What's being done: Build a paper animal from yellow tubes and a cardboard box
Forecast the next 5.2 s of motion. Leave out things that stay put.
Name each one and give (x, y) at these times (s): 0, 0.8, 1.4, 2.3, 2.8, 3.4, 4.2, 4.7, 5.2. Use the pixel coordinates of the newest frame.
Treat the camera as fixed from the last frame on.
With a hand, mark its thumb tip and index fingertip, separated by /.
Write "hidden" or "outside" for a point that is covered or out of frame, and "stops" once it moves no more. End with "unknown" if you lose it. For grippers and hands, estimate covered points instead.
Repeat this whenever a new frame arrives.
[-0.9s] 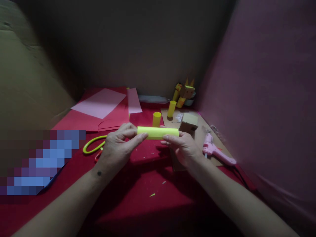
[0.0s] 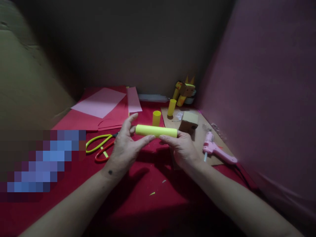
long yellow paper tube: (157, 132) (151, 133) (153, 127) (156, 129) (153, 129) (147, 126) (148, 126) (154, 129) (160, 130)
left hand: (154, 134)/(139, 114) (150, 133)/(137, 115) (148, 130)/(133, 113) (139, 123)/(140, 129) (138, 125)/(137, 135) (132, 121)/(134, 126) (132, 121)/(134, 128) (140, 126)/(140, 131) (147, 130)/(149, 132)
right hand: (159, 138)/(161, 133) (169, 138)/(164, 135) (167, 129)/(163, 130) (171, 131)/(168, 131) (177, 126)/(174, 127) (179, 124)/(177, 129) (177, 124)/(176, 132) (169, 133)/(168, 136) (167, 134)/(167, 128)

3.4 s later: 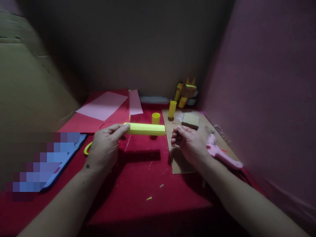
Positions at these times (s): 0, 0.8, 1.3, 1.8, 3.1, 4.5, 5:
long yellow paper tube: (145, 129) (145, 129) (151, 132) (158, 132) (151, 127) (155, 142) (160, 139)
left hand: (129, 124)/(131, 129) (129, 124)/(131, 131) (137, 129)/(137, 134) (143, 133)/(145, 135) (142, 130)/(137, 119) (157, 152)/(160, 143) (154, 159)/(159, 140)
right hand: (177, 126)/(176, 131) (175, 126)/(175, 134) (166, 136)/(165, 139) (164, 137)/(165, 131) (168, 133)/(164, 133) (152, 155)/(148, 129) (156, 144)/(155, 136)

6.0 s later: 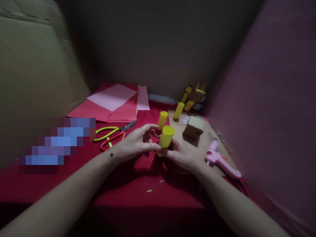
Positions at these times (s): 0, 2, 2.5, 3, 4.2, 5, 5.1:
long yellow paper tube: (165, 140) (159, 109) (154, 110) (153, 108) (152, 108) (155, 110) (154, 109)
short yellow paper tube: (162, 120) (147, 118) stops
short yellow paper tube: (179, 111) (160, 129) (158, 130) stops
left hand: (162, 147)/(162, 130) (148, 125)/(150, 121) (146, 125)/(149, 122) (146, 124)/(147, 121) (139, 109)/(140, 100) (150, 100)/(151, 105) (149, 99)/(150, 104)
right hand: (158, 151)/(156, 143) (167, 122)/(165, 118) (160, 123)/(160, 119) (158, 122)/(159, 118) (150, 116)/(158, 110) (155, 122)/(159, 111) (155, 121)/(159, 110)

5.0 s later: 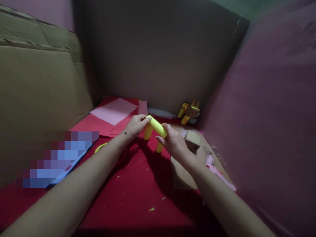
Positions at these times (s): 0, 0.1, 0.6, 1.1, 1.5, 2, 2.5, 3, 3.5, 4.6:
long yellow paper tube: (157, 126) (157, 126) (155, 126) (156, 126) (157, 125) (157, 126) (156, 126) (156, 126) (149, 119) (152, 174)
small cardboard box: (193, 141) (193, 141) (193, 141) (193, 141) (193, 141) (193, 141) (193, 141) (193, 141) (193, 141) (197, 132)
left hand: (153, 118)/(153, 121) (153, 117)/(152, 120) (151, 117)/(150, 117) (150, 118)/(151, 117) (152, 118)/(151, 114) (153, 119)/(153, 119) (151, 119)/(151, 120) (150, 119)/(150, 119) (139, 113)/(141, 113) (149, 142)/(148, 143)
right hand: (158, 137)/(161, 127) (157, 137)/(160, 127) (158, 138)/(159, 126) (158, 140)/(161, 123) (159, 140)/(160, 124) (160, 140)/(160, 125) (159, 140)/(164, 120) (160, 141)/(164, 121) (157, 143)/(165, 120) (208, 126)/(200, 125)

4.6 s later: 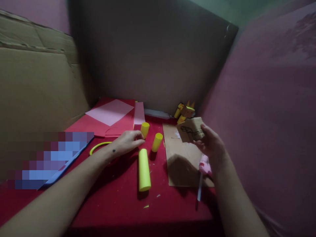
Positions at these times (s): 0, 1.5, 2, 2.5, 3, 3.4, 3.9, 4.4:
small cardboard box: (191, 130) (166, 148) (174, 149) (185, 150) (184, 152) (184, 152) (182, 153) (193, 144)
left hand: (145, 142)/(144, 143) (153, 156)/(167, 142) (168, 161)/(173, 139) (159, 139)/(157, 135) (158, 146)/(152, 131) (157, 147)/(154, 135) (153, 145)/(152, 133) (153, 146)/(153, 134)
right hand: (200, 125)/(194, 124) (182, 169)/(185, 129) (183, 164)/(189, 130) (183, 155)/(193, 140) (191, 159)/(199, 143) (211, 167)/(213, 153) (182, 158)/(186, 138) (201, 142)/(197, 139)

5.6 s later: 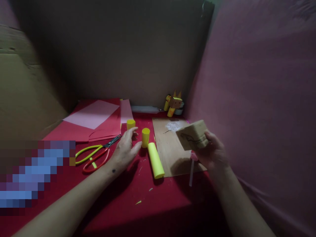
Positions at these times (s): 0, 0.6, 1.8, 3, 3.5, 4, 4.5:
small cardboard box: (193, 136) (175, 136) (175, 136) (176, 123) stops
pink hot glue gun: (194, 156) (194, 156) (174, 150) (152, 136) stops
left hand: (140, 141)/(139, 129) (144, 141)/(140, 129) (190, 169)/(189, 153) (168, 143)/(162, 153) (168, 144)/(164, 153) (164, 144)/(159, 152) (165, 143)/(162, 147)
right hand: (202, 131)/(195, 129) (186, 145)/(187, 129) (175, 167)/(189, 148) (187, 119)/(178, 118) stops

